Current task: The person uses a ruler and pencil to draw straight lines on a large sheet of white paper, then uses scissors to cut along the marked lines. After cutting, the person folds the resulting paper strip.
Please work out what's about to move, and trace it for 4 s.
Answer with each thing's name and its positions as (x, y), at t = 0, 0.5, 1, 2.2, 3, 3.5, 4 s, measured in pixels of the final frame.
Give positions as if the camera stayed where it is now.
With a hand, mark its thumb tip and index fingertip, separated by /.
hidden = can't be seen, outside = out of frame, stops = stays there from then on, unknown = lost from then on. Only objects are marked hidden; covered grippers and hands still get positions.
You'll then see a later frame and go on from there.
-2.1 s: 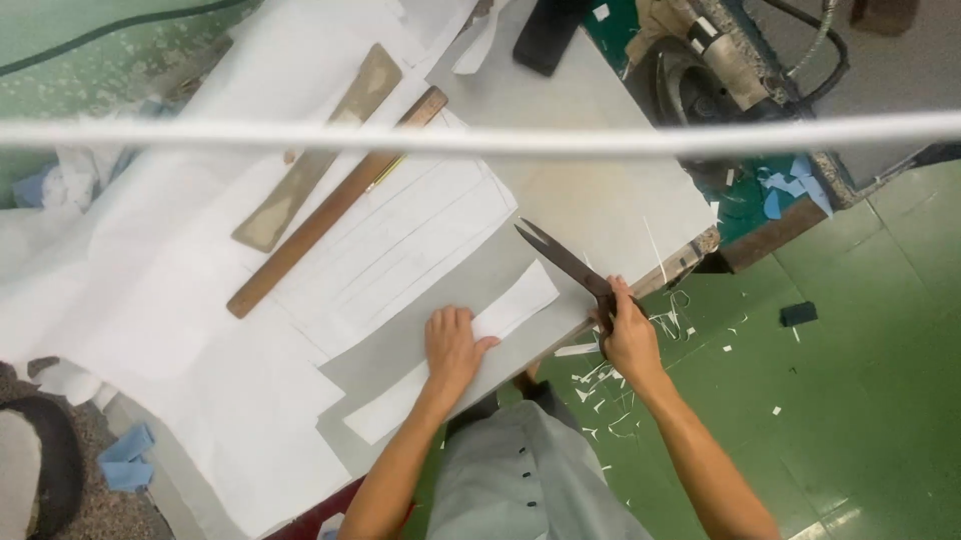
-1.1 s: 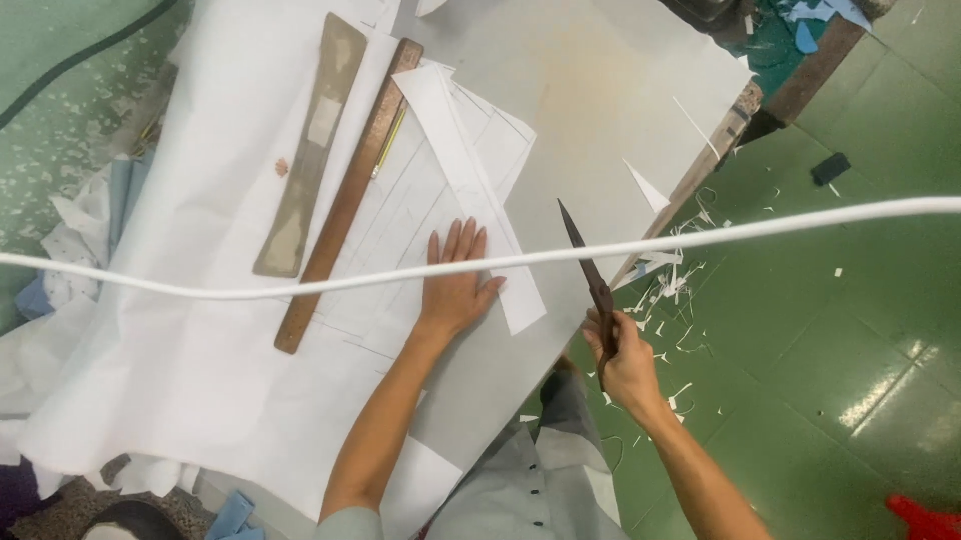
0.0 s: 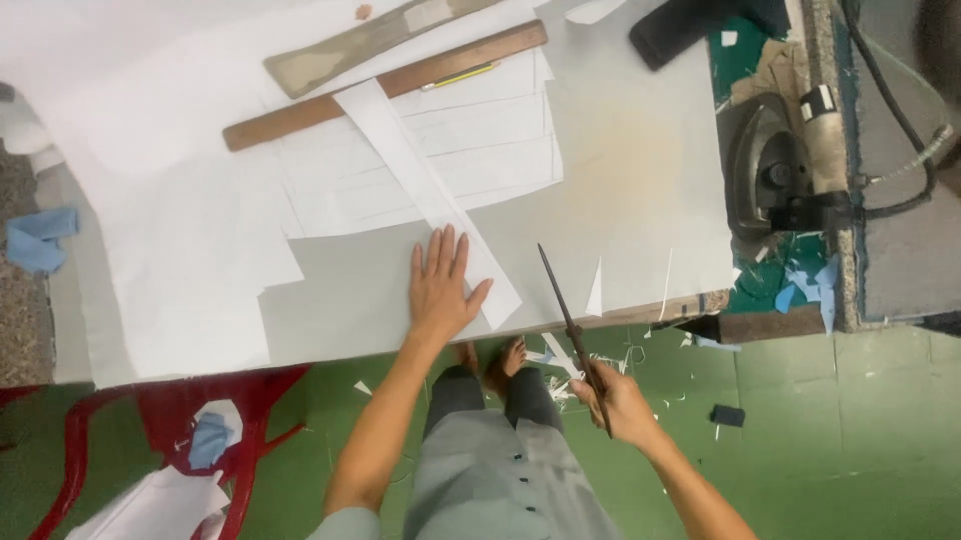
large dark metal scissors: (575, 336) (617, 351) (596, 341) (587, 336) (584, 332) (564, 316) (590, 335)
white paper strip: (432, 201) (423, 215) (430, 227) (431, 231) (433, 232) (435, 234) (461, 254)
left hand: (488, 280)/(463, 236) (500, 291)/(464, 255) (489, 289)/(460, 259) (494, 290)/(464, 262) (494, 290)/(465, 261) (487, 293)/(462, 265) (497, 289)/(468, 257)
right hand: (573, 384)/(574, 381) (645, 395)/(648, 392) (622, 381)/(615, 377) (610, 376)/(605, 372) (605, 376)/(619, 379) (583, 348)/(595, 357) (611, 370)/(609, 370)

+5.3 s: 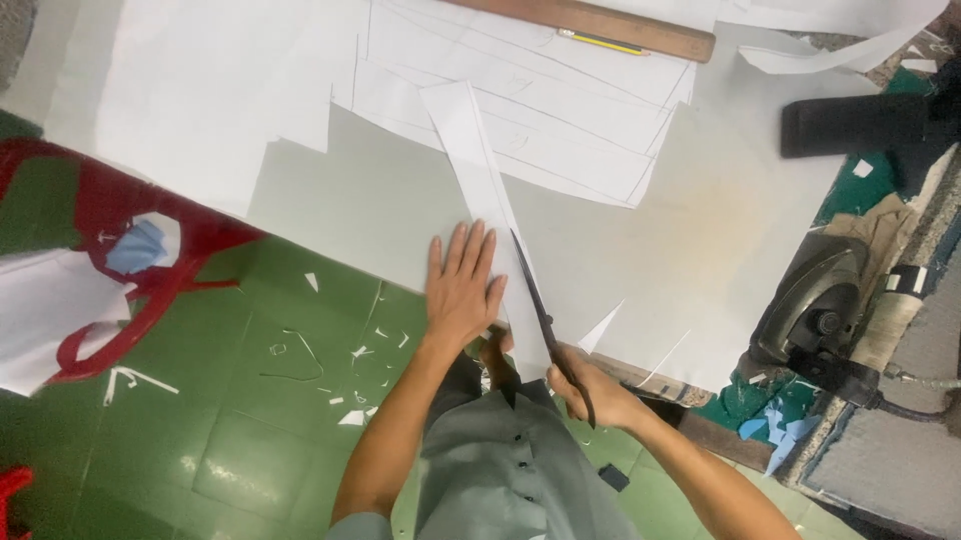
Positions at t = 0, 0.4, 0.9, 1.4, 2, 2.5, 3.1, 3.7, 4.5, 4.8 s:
large dark metal scissors: (547, 326) (547, 319) (546, 369) (540, 362) (537, 328) (537, 325) (538, 336) (546, 361) stops
white paper strip: (495, 234) (500, 247) (514, 281) (512, 281) (509, 268) (506, 260) (506, 275) (512, 297) (522, 305) (523, 306)
left hand: (505, 273)/(496, 230) (499, 281)/(494, 241) (507, 277)/(502, 226) (509, 279)/(502, 225) (504, 269)/(506, 226) (504, 269)/(506, 225) (504, 262)/(504, 215) (510, 285)/(506, 239) (517, 293)/(518, 254) (518, 294)/(519, 254)
right hand: (540, 359)/(542, 370) (521, 354)/(527, 356) (546, 417)/(539, 417) (537, 409)/(535, 414) (530, 375)/(531, 381) (532, 367)/(531, 388) (537, 387)/(528, 390) (547, 406)/(538, 407) (548, 400)/(542, 403) (555, 402)/(544, 404)

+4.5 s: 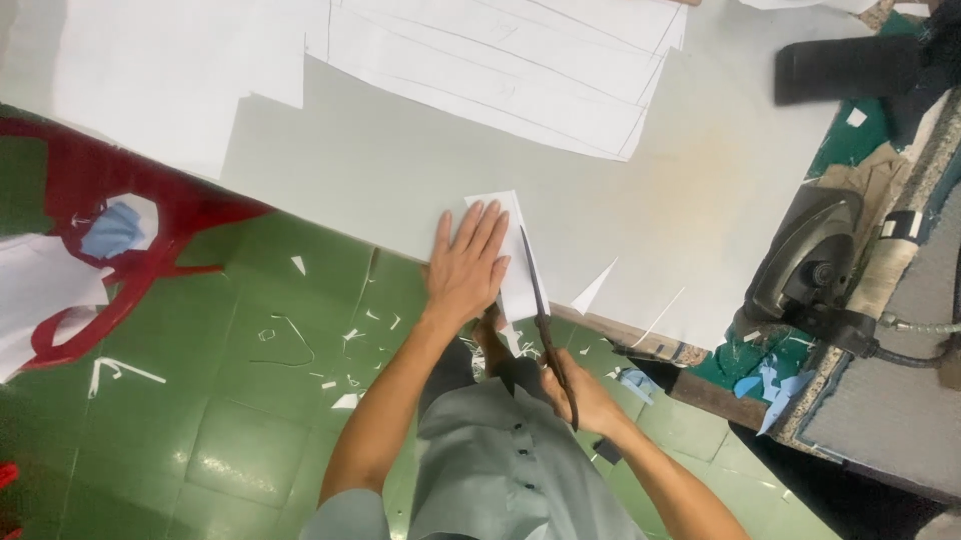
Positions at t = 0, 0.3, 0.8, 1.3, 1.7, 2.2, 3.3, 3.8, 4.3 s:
large dark metal scissors: (544, 322) (547, 322) (544, 322) (541, 301) (537, 289) (640, 234) (701, 164) stops
white paper strip: (514, 267) (515, 267) (516, 267) (511, 261) (510, 259) (467, 221) (380, 42) (531, 188) (460, 172)
left hand: (508, 255)/(509, 215) (509, 255)/(510, 214) (509, 255)/(510, 214) (510, 256)/(508, 213) (509, 256)/(507, 213) (461, 178)/(414, 114) (413, 34)/(421, 15) (462, 183)/(475, 180) (380, 174)/(405, 152)
right hand: (543, 363)/(537, 369) (551, 364)/(540, 370) (544, 365)/(538, 375) (540, 342)/(537, 355) (534, 330)/(535, 345) (598, 286)/(631, 272) (378, 302)/(393, 257) (577, 216)/(569, 204) (498, 241)/(519, 196)

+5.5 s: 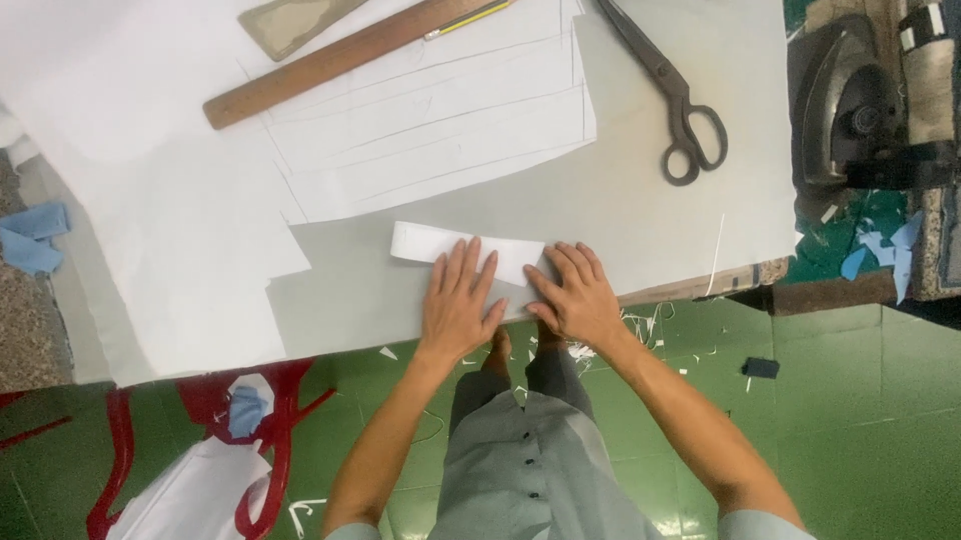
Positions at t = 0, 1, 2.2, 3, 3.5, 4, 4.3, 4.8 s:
left hand: (506, 299)/(497, 254) (513, 309)/(513, 263) (515, 308)/(512, 262) (515, 308)/(513, 263) stops
right hand: (525, 307)/(525, 268) (521, 310)/(527, 272) (520, 311)/(525, 271) (520, 310)/(526, 272) (521, 308)/(525, 272) (521, 309)/(525, 272) (522, 311)/(525, 271) (553, 293)/(529, 254)

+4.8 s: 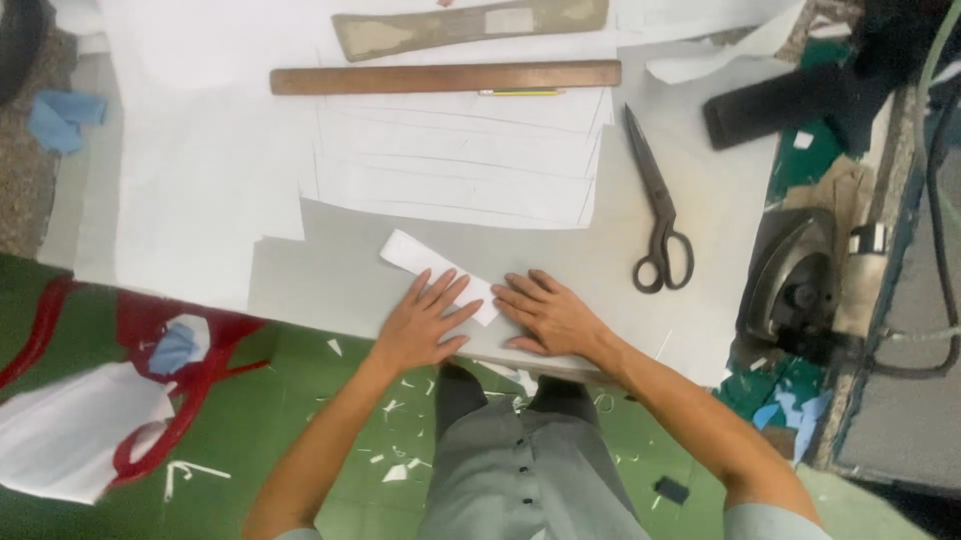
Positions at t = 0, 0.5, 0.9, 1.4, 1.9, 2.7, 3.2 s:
left hand: (471, 336)/(486, 304) (479, 321)/(470, 282) (476, 308)/(466, 277) (478, 306)/(463, 276) (475, 305)/(464, 275) (488, 303)/(465, 274) (485, 303)/(463, 274)
right hand: (504, 344)/(496, 302) (506, 342)/(497, 303) (507, 341)/(497, 302) (507, 340)/(496, 303) (508, 339)/(496, 304) (649, 266)/(655, 235) (669, 278)/(679, 230)

